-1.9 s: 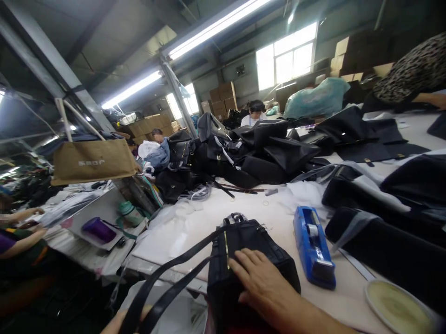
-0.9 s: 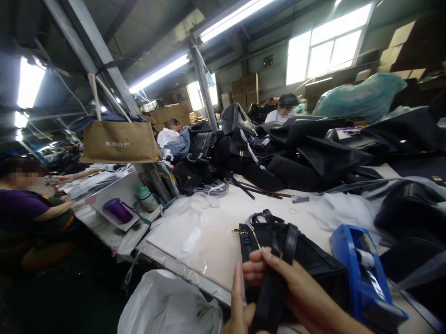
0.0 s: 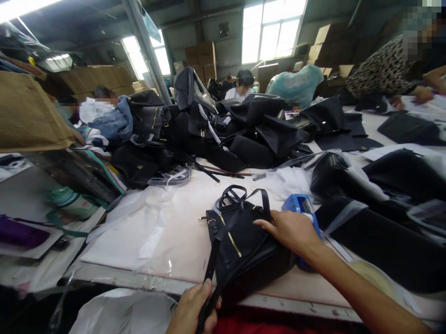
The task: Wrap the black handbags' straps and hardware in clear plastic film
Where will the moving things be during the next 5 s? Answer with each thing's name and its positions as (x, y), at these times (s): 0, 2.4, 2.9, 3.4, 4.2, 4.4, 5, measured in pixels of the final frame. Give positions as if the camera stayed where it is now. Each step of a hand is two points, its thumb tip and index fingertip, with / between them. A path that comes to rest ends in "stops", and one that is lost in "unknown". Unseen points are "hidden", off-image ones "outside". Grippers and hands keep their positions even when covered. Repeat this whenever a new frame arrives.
clear plastic strap sleeve: hidden (187, 233) (187, 259) (187, 289) (157, 284) (154, 277) (157, 280)
left hand: (211, 276)/(220, 305) (182, 230)/(188, 231) unknown
right hand: (259, 221)/(277, 226) (185, 244)/(185, 227) unknown

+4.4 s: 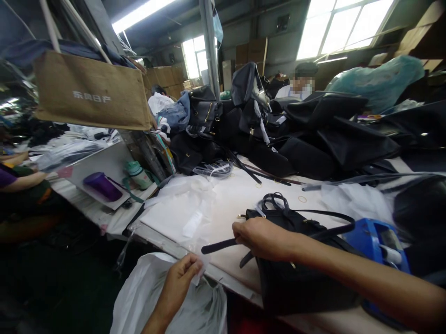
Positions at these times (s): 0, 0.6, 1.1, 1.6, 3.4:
clear plastic strap sleeve: (199, 257) (203, 260) (214, 264) (216, 259) (230, 227)
left hand: (201, 262)/(201, 274) (205, 261)/(205, 272) (216, 262)/(218, 265) (225, 252)/(222, 258) (208, 222)/(209, 218)
right hand: (241, 239)/(240, 239) (247, 240)/(247, 240) (246, 247)/(243, 245) (253, 247)/(251, 240) (283, 237)/(268, 224)

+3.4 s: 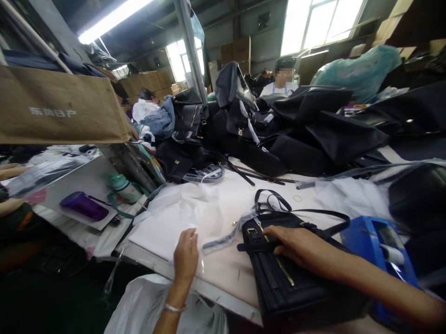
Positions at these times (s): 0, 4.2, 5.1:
black handbag with gold zipper and long straps: (300, 269) (322, 277) (321, 296)
clear plastic strap sleeve: (195, 232) outside (246, 289)
left hand: (199, 237)/(200, 231) (257, 333)/outside (251, 289)/(248, 304)
right hand: (279, 249)/(262, 236) (268, 318)/(273, 307) (298, 281)/(295, 281)

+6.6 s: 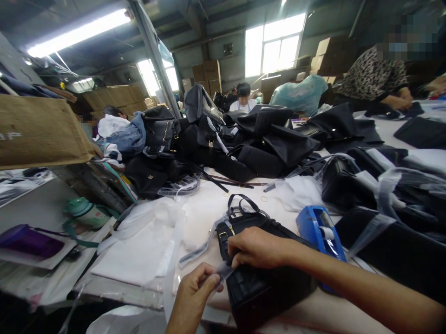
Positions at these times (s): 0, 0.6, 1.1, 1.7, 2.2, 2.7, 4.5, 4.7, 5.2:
black handbag with gold zipper and long straps: (268, 267) (264, 261) (263, 256) (264, 263) (274, 277) (284, 283) (287, 287) (282, 280) (285, 278)
clear plastic strap sleeve: (201, 250) (212, 237) (211, 234) (205, 242) (208, 318) outside hidden hidden hidden
clear plastic strap sleeve: (223, 273) hidden hidden hidden hidden hidden outside (214, 321) (234, 327)
left hand: (220, 273)/(221, 282) (209, 241)/(210, 249) (211, 231)/(213, 236) (210, 240)/(207, 233) unknown
right hand: (234, 270)/(231, 263) (222, 213)/(223, 211) (218, 224)/(216, 222) (216, 241)/(214, 236) (238, 260)/(236, 261) outside (240, 304)/(234, 295) (234, 296)/(228, 286) (245, 311)/(238, 299)

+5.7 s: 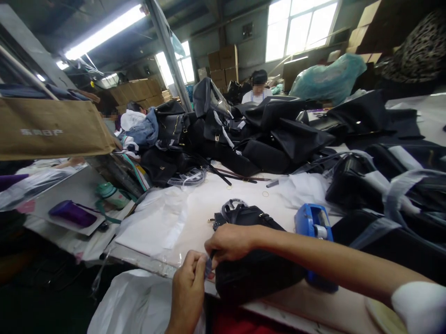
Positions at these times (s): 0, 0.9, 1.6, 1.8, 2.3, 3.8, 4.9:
black handbag with gold zipper and long straps: (258, 258) (255, 247) (256, 248) (257, 247) (255, 246) (254, 253) (255, 258)
clear plastic strap sleeve: (208, 266) (209, 236) (209, 243) (211, 242) (212, 252) (213, 265) (211, 273)
left hand: (205, 258)/(207, 266) (206, 228)/(207, 238) (206, 238)/(208, 244) (208, 235)/(210, 243) (213, 244)/(216, 251) (221, 232)/(222, 237) (208, 219)/(212, 220)
right hand: (217, 261)/(214, 255) (221, 225)/(219, 225) (221, 223)/(220, 224) (220, 225)/(218, 227) (227, 223)/(221, 225) (219, 224)/(218, 225) (205, 248)/(203, 257)

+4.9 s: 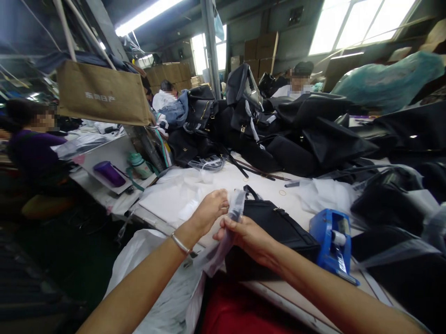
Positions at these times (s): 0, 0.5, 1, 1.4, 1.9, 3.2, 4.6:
clear plastic strap sleeve: (226, 237) (219, 262) (221, 244) (216, 231) (218, 223) (224, 213) (225, 213)
clear plastic strap sleeve: (229, 239) (226, 266) (226, 249) (219, 233) (220, 225) (225, 215) (227, 214)
right hand: (228, 217)/(222, 225) (227, 213)/(224, 222) (216, 229)/(212, 241) (200, 253)/(200, 251) (243, 208)/(237, 204) (247, 203)/(244, 202) (245, 197)/(244, 198)

